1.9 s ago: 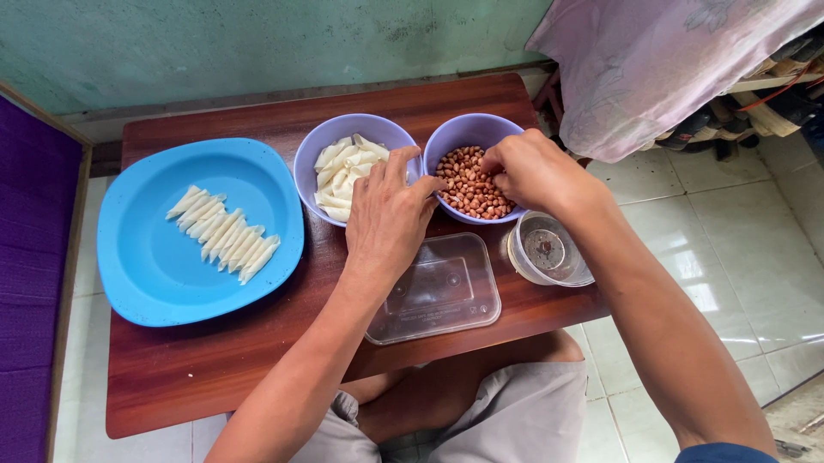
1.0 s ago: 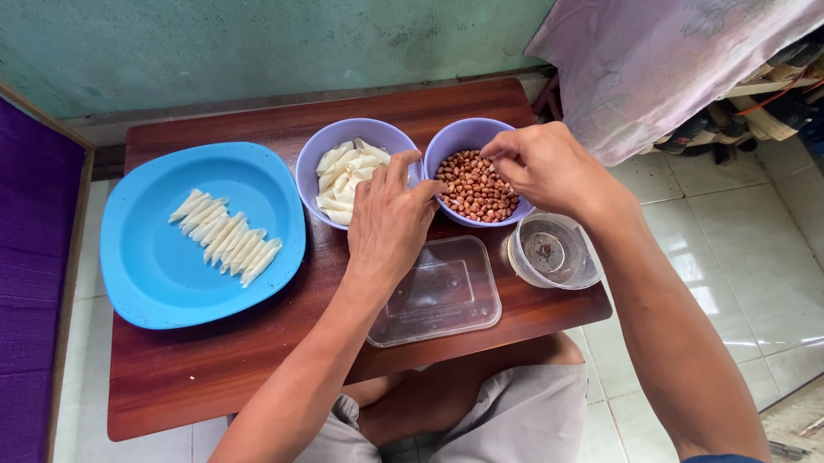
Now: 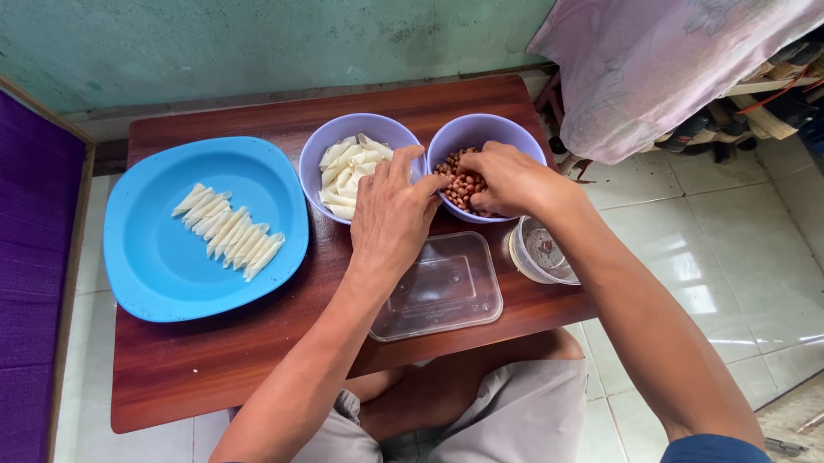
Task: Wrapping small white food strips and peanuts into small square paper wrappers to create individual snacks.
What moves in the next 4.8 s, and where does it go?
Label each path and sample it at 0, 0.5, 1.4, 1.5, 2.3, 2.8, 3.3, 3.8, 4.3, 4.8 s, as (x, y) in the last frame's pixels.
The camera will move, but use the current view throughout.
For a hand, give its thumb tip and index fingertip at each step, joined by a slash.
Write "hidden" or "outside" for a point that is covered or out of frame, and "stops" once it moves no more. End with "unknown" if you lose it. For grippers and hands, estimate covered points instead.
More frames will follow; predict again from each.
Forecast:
small white square wrapper: hidden hidden hidden hidden hidden (362, 176) (365, 151) (364, 145) (359, 161) (358, 182)
left hand: (434, 201)/(442, 186) (430, 215)/(435, 178) (292, 295)/(290, 276) (287, 295)/(290, 279) (312, 178)/(313, 158) (326, 141)/(339, 135) (362, 180)/(354, 147) (356, 173)/(354, 156) (357, 173)/(347, 147) (345, 172)/(355, 159)
right hand: (478, 199)/(464, 173) (510, 184)/(496, 174) (394, 317)/(384, 296) (387, 320)/(374, 300) (371, 237)/(354, 223) (365, 163)/(362, 154) (373, 140)/(376, 134) (367, 153)/(378, 114) (372, 172)/(367, 114) (384, 175)/(367, 173)

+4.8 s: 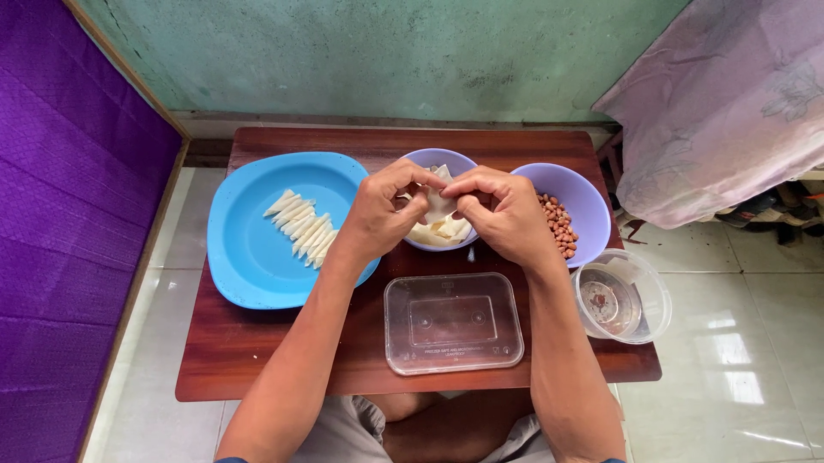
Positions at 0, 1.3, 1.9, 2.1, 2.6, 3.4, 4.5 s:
small white square wrapper: (438, 202) (433, 194) (429, 168) (435, 176) (439, 185) (440, 197) (442, 190)
left hand: (428, 192)/(440, 182) (435, 191)/(436, 158) (411, 172)/(422, 160) (412, 176)/(427, 161) (441, 190)/(442, 183) (435, 187)/(438, 181) (434, 183)/(436, 173)
right hand: (462, 200)/(448, 195) (449, 187)/(451, 160) (450, 184)/(457, 169) (432, 193)/(429, 175) (444, 185)/(445, 181) (444, 185)/(448, 167) (452, 183)/(447, 171)

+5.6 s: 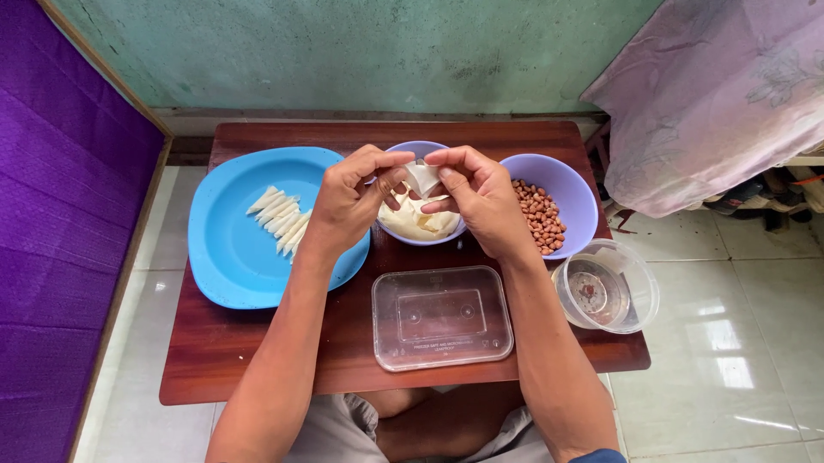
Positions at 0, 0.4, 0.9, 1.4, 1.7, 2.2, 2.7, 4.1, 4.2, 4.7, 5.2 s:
small white square wrapper: (421, 177) (420, 181) (421, 186) (421, 188) (428, 183) (429, 179) (429, 182) (428, 182) (430, 183) (436, 169) (448, 233)
left hand: (403, 171)/(411, 156) (406, 168)/(415, 160) (417, 176)/(415, 170) (415, 172)/(417, 174) (416, 172)/(419, 175) (424, 180)/(423, 154) (421, 176)/(426, 168) (417, 180)/(417, 161) (416, 179)/(418, 169) (409, 170)/(410, 173) (406, 167)/(404, 183)
right hand: (440, 167)/(428, 158) (442, 169)/(423, 167) (429, 173)/(423, 165) (428, 175)/(427, 166) (436, 174)/(437, 155) (431, 177)/(433, 155) (438, 170)/(435, 169) (438, 167)/(434, 166) (441, 164)/(435, 165) (453, 157)/(449, 164) (462, 234)/(464, 222)

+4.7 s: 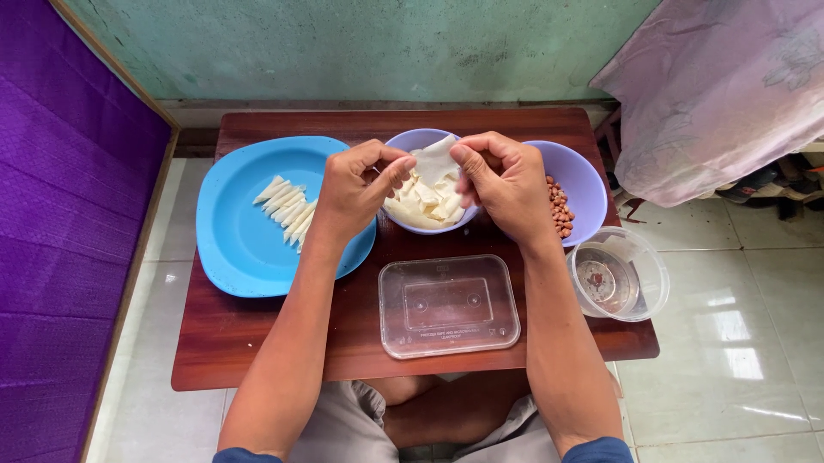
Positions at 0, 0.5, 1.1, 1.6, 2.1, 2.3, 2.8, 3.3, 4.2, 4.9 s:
small white square wrapper: (438, 159) (451, 224) (440, 282) (441, 293) (442, 293) (444, 291) (454, 302) stops
left hand: (411, 161)/(412, 164) (407, 157)/(406, 174) (430, 294)/(429, 283) (432, 299)/(428, 284) (430, 285)/(433, 277) (430, 280)/(433, 270) (465, 259)/(477, 247) (496, 231)/(496, 219) stops
right hand: (455, 147)/(451, 155) (465, 225)/(467, 213) (449, 302)/(449, 294) (450, 301)/(454, 302) (455, 290)/(456, 284) (458, 297)/(458, 287) (543, 264)/(537, 250) (515, 218)/(507, 204) (550, 179)/(532, 185) (543, 203)/(531, 201)

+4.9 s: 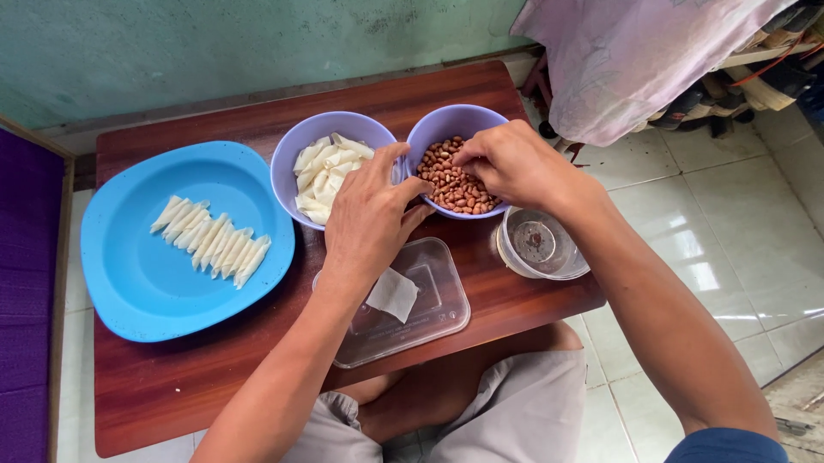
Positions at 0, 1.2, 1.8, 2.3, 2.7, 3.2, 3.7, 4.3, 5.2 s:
left hand: (423, 212)/(423, 193) (423, 214)/(419, 197) (401, 325)/(401, 315) (399, 319)/(398, 315) (398, 318)/(395, 314) (393, 315)/(393, 306) (391, 315)/(391, 308) (393, 318)/(390, 315) (390, 310)/(385, 304)
right hand: (472, 170)/(460, 170) (450, 205)/(446, 202) (412, 314)/(408, 313) (410, 320)/(405, 313) (409, 317)/(404, 314) (408, 321)/(398, 314) (409, 320)/(398, 309) (412, 319)/(400, 313) (405, 319)/(392, 294)

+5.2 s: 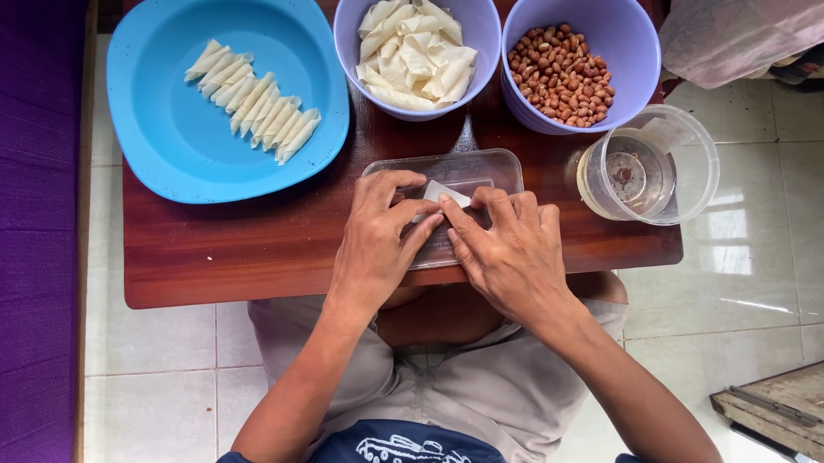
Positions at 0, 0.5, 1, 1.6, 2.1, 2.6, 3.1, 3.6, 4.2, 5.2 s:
small white square wrapper: (445, 197) (446, 198) (437, 197) (427, 191) (411, 194) (432, 188) (434, 191) (435, 192) (443, 211) (445, 202)
left hand: (441, 216)/(436, 208) (441, 212)/(434, 211) (414, 193)/(418, 173) (400, 187)/(413, 171) (391, 186)/(405, 168) (440, 209)/(429, 188) (446, 207)/(451, 198) (455, 209)/(441, 197) (471, 236)/(468, 186) (454, 217)/(449, 198)
right hand: (456, 229)/(446, 199) (453, 229)/(447, 208) (449, 222)/(441, 194) (437, 206)/(423, 174) (427, 194)/(424, 187) (442, 202)/(433, 198) (448, 212)/(427, 211) (459, 207)/(438, 185) (456, 218)/(442, 218) (450, 213)/(434, 224)

